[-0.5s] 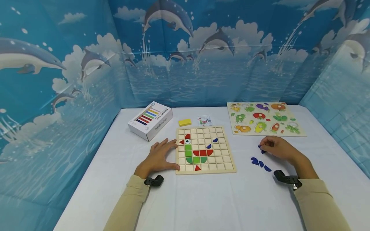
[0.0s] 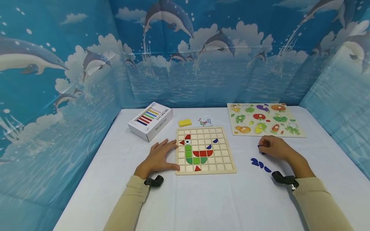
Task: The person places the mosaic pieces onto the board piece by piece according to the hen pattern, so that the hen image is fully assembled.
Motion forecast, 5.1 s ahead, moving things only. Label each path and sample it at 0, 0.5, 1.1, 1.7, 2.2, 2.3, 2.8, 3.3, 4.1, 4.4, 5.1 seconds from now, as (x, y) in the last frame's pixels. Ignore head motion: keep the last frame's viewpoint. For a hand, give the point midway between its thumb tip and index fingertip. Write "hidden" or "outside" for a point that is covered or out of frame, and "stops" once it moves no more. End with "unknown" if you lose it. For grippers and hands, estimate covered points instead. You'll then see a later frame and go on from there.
blue semicircle mosaic piece: (260, 146) (257, 144) (231, 144) (216, 145) stops
right hand: (264, 148) (262, 146) (236, 146) (221, 147) (222, 147) (222, 146) (225, 144) (251, 143) (271, 152) (271, 151) (266, 152)

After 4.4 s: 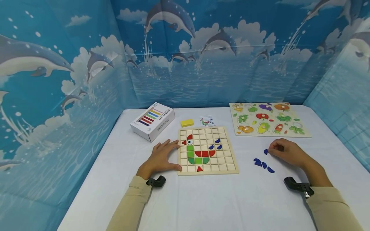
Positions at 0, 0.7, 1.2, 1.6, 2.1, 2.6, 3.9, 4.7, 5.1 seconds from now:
blue semicircle mosaic piece: (266, 151) (263, 151) (262, 151) (250, 149) (223, 152) stops
right hand: (274, 151) (270, 153) (268, 152) (257, 150) (229, 153) (226, 154) (241, 149) (261, 159) (261, 159)

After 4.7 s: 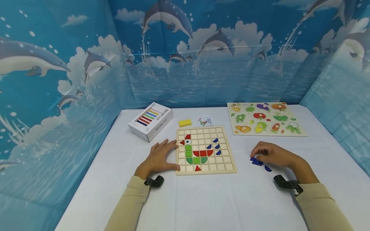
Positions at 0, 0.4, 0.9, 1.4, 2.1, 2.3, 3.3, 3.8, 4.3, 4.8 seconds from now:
blue semicircle mosaic piece: (254, 159) (254, 159) (253, 154) (256, 147) (255, 148) (254, 148) (253, 147) (253, 146) (248, 145) (230, 141)
right hand: (259, 158) (258, 158) (258, 153) (264, 147) (262, 147) (263, 148) (260, 149) (258, 149) (254, 147) (237, 143)

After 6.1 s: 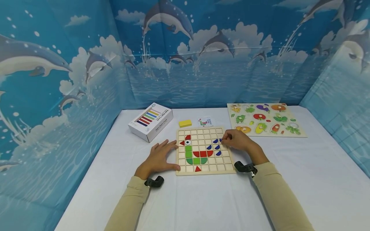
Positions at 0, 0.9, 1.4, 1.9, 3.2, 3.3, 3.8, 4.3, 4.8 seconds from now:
blue semicircle mosaic piece: (260, 158) (260, 158) (260, 158) (260, 156) (254, 152) (252, 151) (232, 147) (222, 146) (222, 147)
right hand: (229, 142) (237, 145) (263, 159) (266, 157) (261, 154) (258, 153) (240, 149) (230, 148) (231, 148)

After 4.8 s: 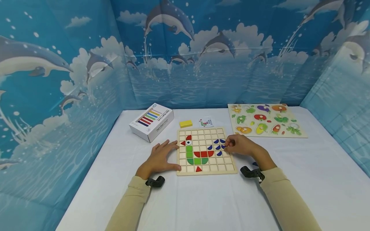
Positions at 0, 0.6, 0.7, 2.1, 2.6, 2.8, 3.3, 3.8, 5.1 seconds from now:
blue semicircle mosaic piece: (254, 164) (254, 164) (254, 164) (252, 158) (251, 157) (248, 156) (234, 153) (225, 153) (225, 153)
right hand: (232, 148) (248, 155) (250, 157) (260, 161) (259, 159) (256, 159) (243, 155) (233, 155) (255, 159)

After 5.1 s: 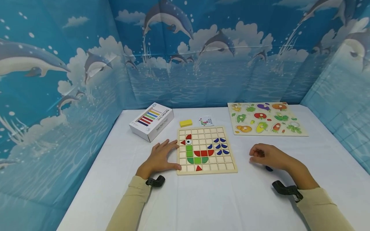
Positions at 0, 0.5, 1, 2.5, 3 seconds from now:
blue semicircle mosaic piece: (269, 169) (268, 167) (267, 165) (230, 156) (227, 158)
right hand: (255, 158) (273, 169) (273, 168) (237, 159) (235, 160)

